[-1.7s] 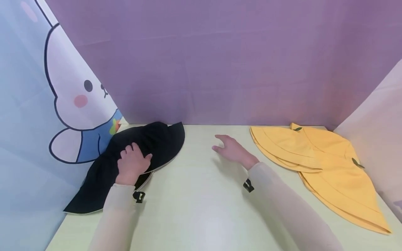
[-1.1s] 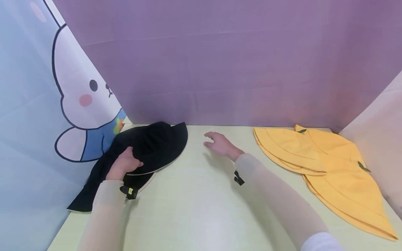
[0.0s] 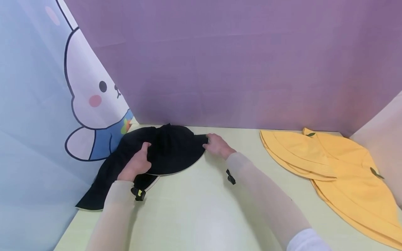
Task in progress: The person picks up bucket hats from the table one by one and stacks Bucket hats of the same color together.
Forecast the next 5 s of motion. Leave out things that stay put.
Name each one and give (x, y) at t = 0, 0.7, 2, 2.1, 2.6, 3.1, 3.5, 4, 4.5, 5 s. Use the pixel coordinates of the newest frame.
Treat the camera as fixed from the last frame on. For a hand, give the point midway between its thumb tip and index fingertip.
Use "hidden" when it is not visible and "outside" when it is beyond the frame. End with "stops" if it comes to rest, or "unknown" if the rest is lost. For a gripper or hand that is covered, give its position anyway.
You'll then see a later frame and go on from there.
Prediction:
black bucket hat: (174, 149) (181, 154) (200, 154) (204, 153) (219, 152) (231, 158) (233, 162) stops
left hand: (147, 153) (150, 153) (168, 147) (170, 146) (183, 142) (196, 148) (199, 152) (202, 156) (208, 158) (207, 160)
right hand: (203, 140) (206, 146) (229, 148) (232, 148) (249, 146) (262, 154) (263, 159) (265, 163) (261, 165) (256, 169)

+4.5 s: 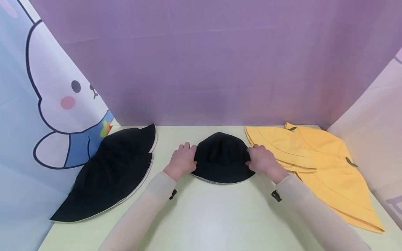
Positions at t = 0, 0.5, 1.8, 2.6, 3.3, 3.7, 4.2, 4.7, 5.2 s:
black bucket hat with cream trim: (106, 183) (106, 183) (102, 182) (103, 180) (106, 177) (112, 174) (121, 175) (132, 178) (138, 182)
left hand: (194, 156) (194, 158) (150, 154) (147, 155) (147, 151) (154, 150) (160, 151) (172, 153) (179, 160)

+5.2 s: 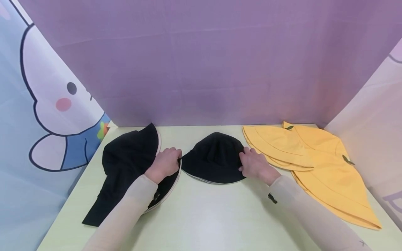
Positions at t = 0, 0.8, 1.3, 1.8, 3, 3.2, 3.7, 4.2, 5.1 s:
black bucket hat with cream trim: (130, 185) (141, 187) (137, 187) (138, 187) (142, 184) (148, 180) (161, 170) (170, 170) (167, 171)
left hand: (176, 160) (150, 161) (118, 166) (116, 167) (120, 161) (125, 157) (142, 145) (153, 145) (137, 162)
right hand: (240, 164) (226, 162) (197, 158) (180, 159) (186, 161) (191, 160) (203, 158) (208, 162) (205, 161)

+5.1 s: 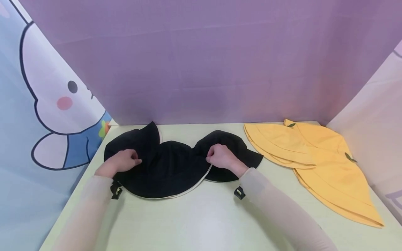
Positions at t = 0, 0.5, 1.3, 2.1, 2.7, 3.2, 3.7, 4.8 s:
black bucket hat with cream trim: (168, 169) (167, 169) (170, 165) (188, 156) (201, 152) (213, 149) (218, 151) (220, 154)
left hand: (138, 161) (128, 173) (127, 166) (145, 156) (160, 152) (172, 148) (179, 149) (182, 154)
right hand: (206, 159) (207, 161) (210, 157) (229, 150) (242, 146) (255, 143) (261, 146) (259, 154)

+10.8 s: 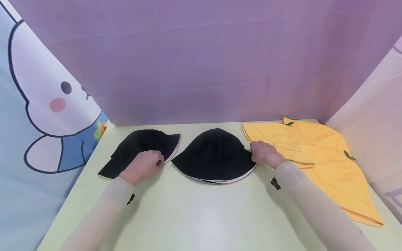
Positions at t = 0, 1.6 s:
right hand: (253, 156) (195, 135)

